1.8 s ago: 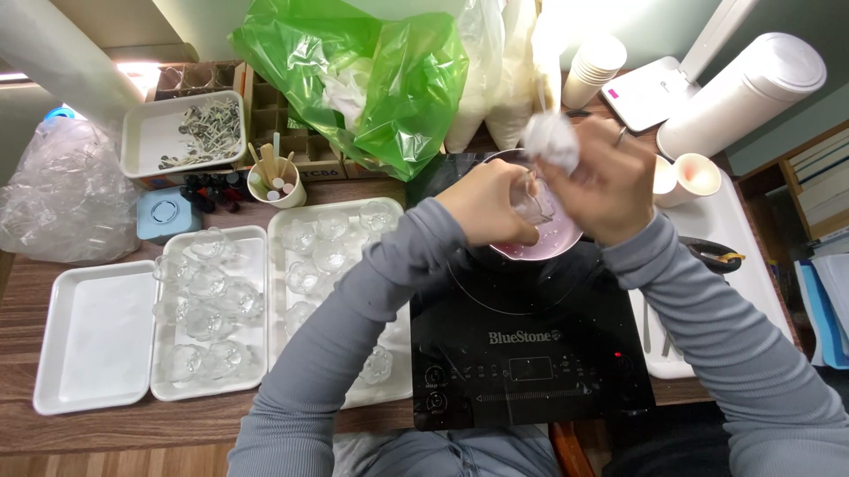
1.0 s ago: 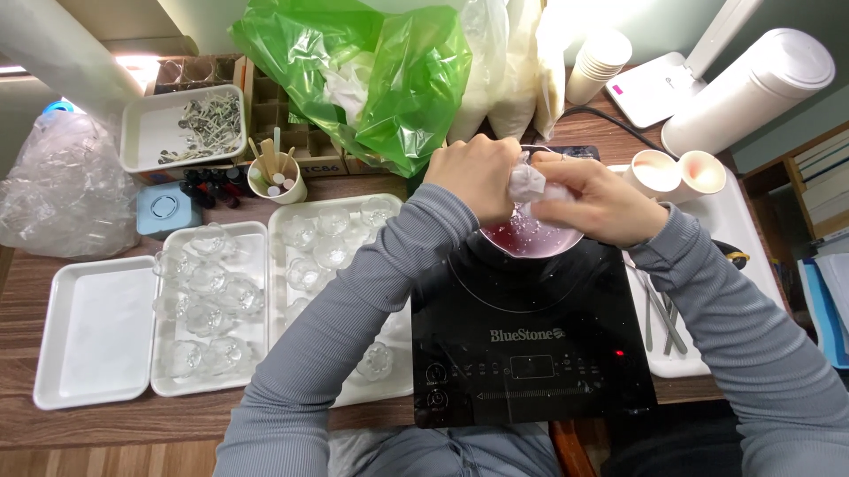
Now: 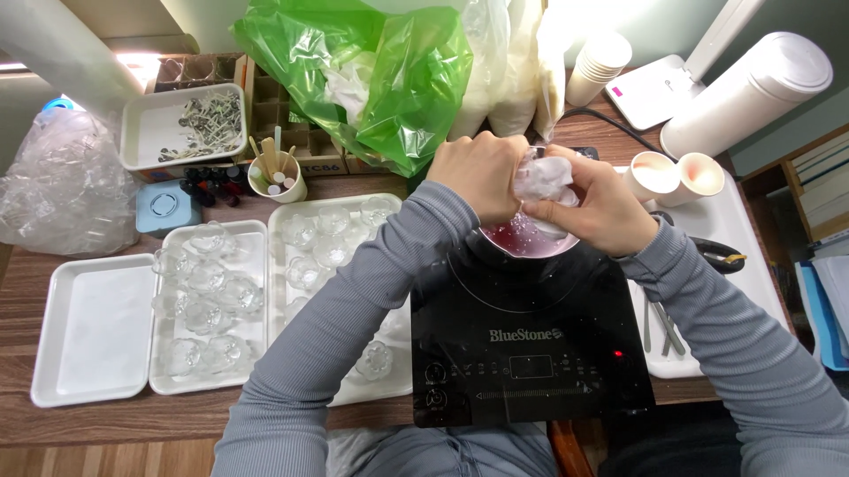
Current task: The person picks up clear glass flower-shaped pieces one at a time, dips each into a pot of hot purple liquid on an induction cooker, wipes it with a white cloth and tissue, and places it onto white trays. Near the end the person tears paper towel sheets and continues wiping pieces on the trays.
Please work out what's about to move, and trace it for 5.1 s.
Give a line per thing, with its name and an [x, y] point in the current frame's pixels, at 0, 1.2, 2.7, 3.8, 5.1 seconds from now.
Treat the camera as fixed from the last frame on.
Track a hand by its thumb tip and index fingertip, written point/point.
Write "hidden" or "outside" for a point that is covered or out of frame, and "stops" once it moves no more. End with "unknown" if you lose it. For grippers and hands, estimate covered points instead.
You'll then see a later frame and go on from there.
clear glass flower-shaped holder: [523, 183] [524, 183] [496, 163] [506, 176] [434, 190]
crumpled white tissue: [547, 182] [547, 193] [560, 187] [525, 164] [516, 157]
left hand: [523, 195]/[511, 166] [518, 198]/[504, 177] [496, 181]/[481, 154] [492, 169]/[497, 151] [461, 212]/[432, 172]
right hand: [526, 212]/[521, 183] [525, 220]/[518, 200] [537, 202]/[547, 179] [533, 206]/[508, 192] [522, 167]/[521, 139]

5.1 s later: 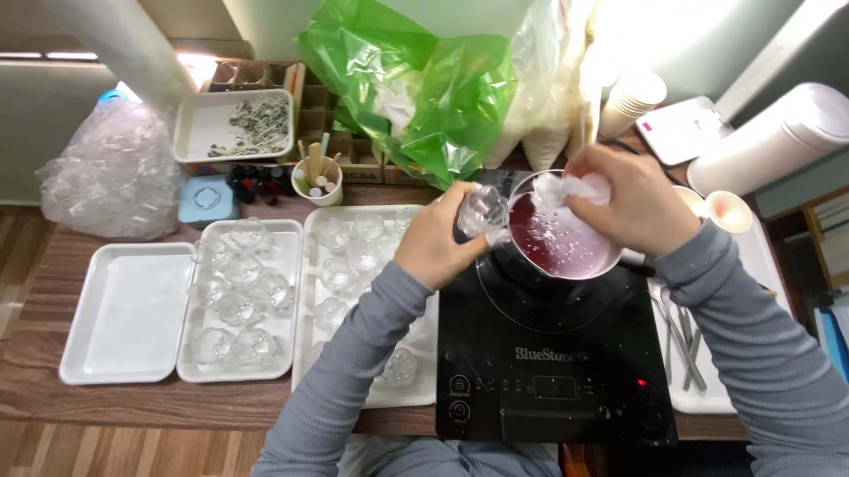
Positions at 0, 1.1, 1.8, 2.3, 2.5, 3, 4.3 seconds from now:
clear glass flower-shaped holder: [483, 212] [411, 236] [298, 272] [271, 225] [273, 232] stops
crumpled white tissue: [568, 189] hidden [396, 77] stops
paper towel roll: [133, 56] [133, 56] [133, 56] [133, 56] [133, 56] [133, 56] outside
left hand: [507, 235]/[481, 194] [431, 258]/[402, 218] [319, 282]/[279, 271] [286, 296]/[235, 271] [283, 298]/[233, 272] [274, 290]/[223, 265] [189, 133]/[153, 113]
right hand: [570, 199]/[570, 173] [403, 99]/[406, 94] [299, 295]/[273, 261] [270, 243]/[257, 202] [271, 248]/[265, 211] [260, 252]/[263, 217] outside

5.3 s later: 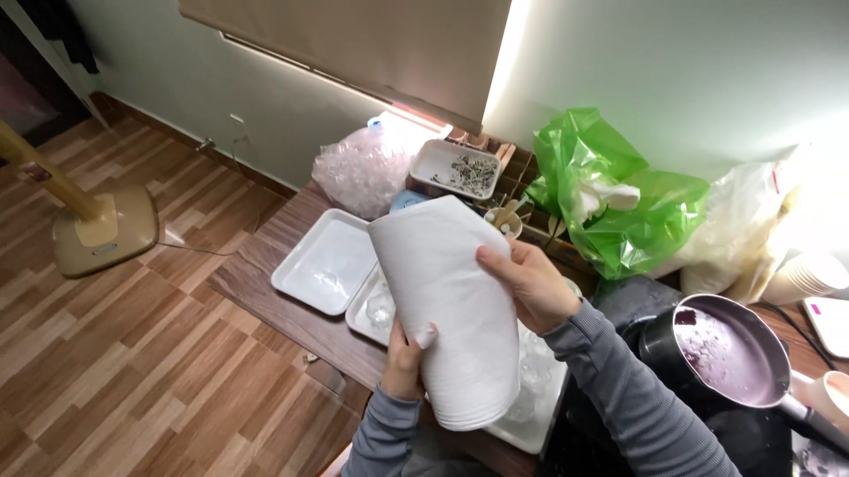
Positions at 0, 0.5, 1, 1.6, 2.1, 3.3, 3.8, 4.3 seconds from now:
paper towel roll: [448, 313] [436, 358] [433, 369] [442, 382] [436, 378] [443, 363] [441, 349] [434, 364]
paper towel sheet: hidden [528, 332] [549, 338] [548, 380] [549, 378] [553, 355] [547, 344] [534, 354]
left hand: [429, 333]/[422, 297] [431, 347]/[457, 313] [413, 390]/[446, 358] [407, 412]/[448, 382] [432, 386]/[478, 359] [407, 379]/[467, 351] [402, 374]/[459, 315] [404, 371]/[441, 291]
right hand: [482, 257]/[465, 256] [586, 251]/[553, 230] [598, 239]/[576, 227] [523, 297]/[517, 234] [544, 283]/[532, 293] [506, 242]/[496, 234] [502, 257]/[493, 237] [475, 264]/[475, 260]

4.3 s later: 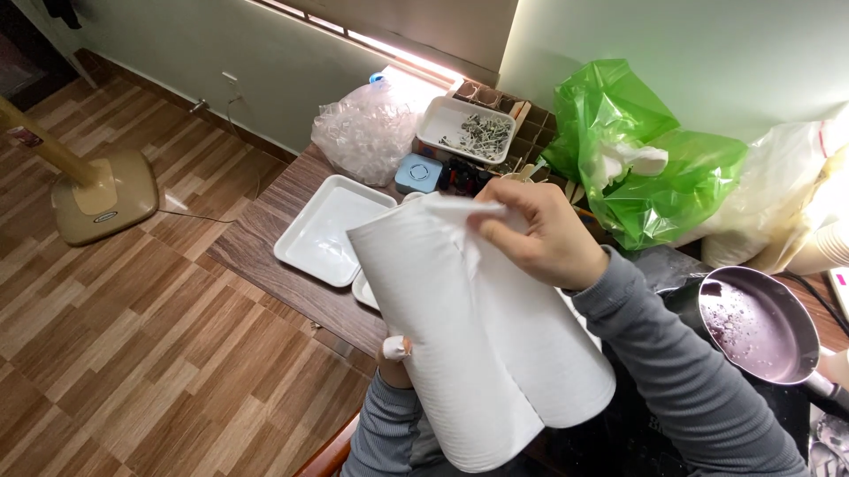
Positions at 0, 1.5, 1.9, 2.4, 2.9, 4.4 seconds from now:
paper towel roll: [435, 334] [355, 253] [385, 186] [453, 233] [458, 261] [485, 58]
paper towel sheet: [544, 325] [606, 241] [611, 274] [546, 251] [614, 212] [524, 179]
left hand: [402, 342]/[444, 255] [407, 289]/[330, 243] [432, 224]/[332, 180] [471, 247]/[426, 174] [465, 268]/[438, 193] [473, 147]/[425, 77]
right hand: [482, 225]/[481, 221] [542, 141]/[515, 146] [450, 243]/[451, 220] [482, 161]/[514, 101] [527, 129]/[523, 137] [470, 60]/outside

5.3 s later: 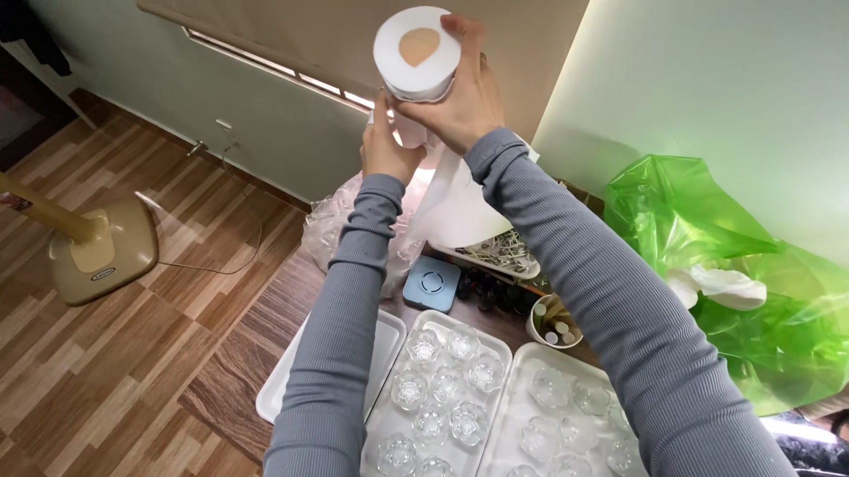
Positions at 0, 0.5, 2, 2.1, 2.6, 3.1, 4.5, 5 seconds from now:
paper towel roll: [417, 73] [422, 98] [427, 110] stops
paper towel sheet: [458, 209] [454, 221] outside outside outside outside [694, 424] [694, 373]
left hand: [425, 145]/[383, 88] [422, 167]/[385, 111] outside outside [534, 333]/[536, 314] [520, 272]/[536, 258] [531, 276]/[531, 249] [546, 290]/[537, 255]
right hand: [393, 99]/[451, 15] [397, 120]/[451, 48] outside outside outside [686, 445]/[669, 424] [677, 373]/[649, 355] [673, 327]/[620, 285]

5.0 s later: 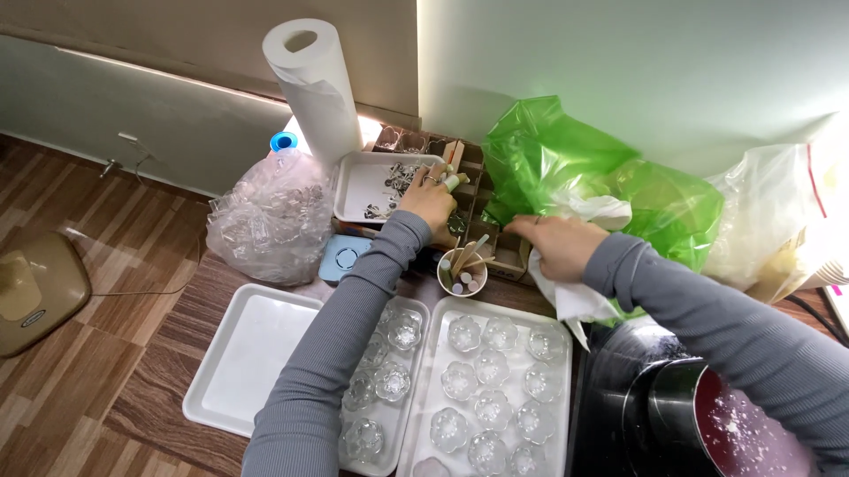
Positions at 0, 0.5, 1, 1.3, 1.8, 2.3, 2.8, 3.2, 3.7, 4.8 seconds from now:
paper towel sheet: [570, 291] [574, 268] [566, 258] [616, 335] outside outside outside outside outside outside
clear glass flower-shaped holder: [455, 223] [455, 212] [458, 187] [503, 316] outside outside [822, 476] outside outside outside
left hand: [452, 245]/[441, 215] [455, 237]/[449, 206] [458, 197]/[453, 179] [501, 338]/[499, 287] outside outside [799, 467]/[846, 451] outside [755, 475]/[772, 458] outside
right hand: [549, 256]/[505, 227] [555, 232]/[543, 194] [567, 228]/[551, 208] [640, 311]/[617, 279] outside outside outside outside outside outside

